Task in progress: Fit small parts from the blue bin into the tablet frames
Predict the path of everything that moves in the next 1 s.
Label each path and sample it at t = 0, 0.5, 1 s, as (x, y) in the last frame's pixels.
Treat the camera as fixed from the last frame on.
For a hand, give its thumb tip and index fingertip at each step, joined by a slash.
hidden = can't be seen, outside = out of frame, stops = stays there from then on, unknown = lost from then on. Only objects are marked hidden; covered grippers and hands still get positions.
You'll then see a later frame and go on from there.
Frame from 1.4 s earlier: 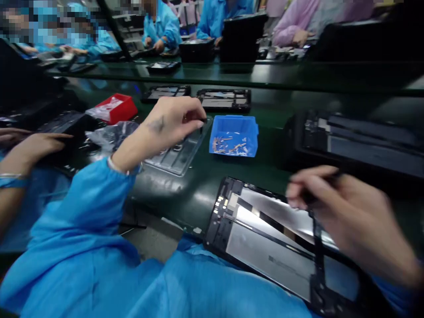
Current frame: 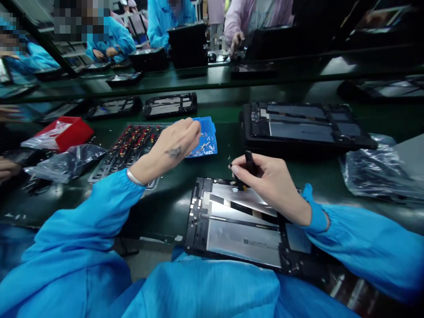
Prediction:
black stick tool: (250, 163) (253, 160) (271, 148)
small wired component: (231, 164) (232, 155) (244, 153)
left hand: (199, 136)/(198, 140) (234, 151)/(233, 159) (244, 162)/(237, 147)
right hand: (233, 168)/(232, 173) (234, 163)/(233, 168) (243, 153)/(245, 160)

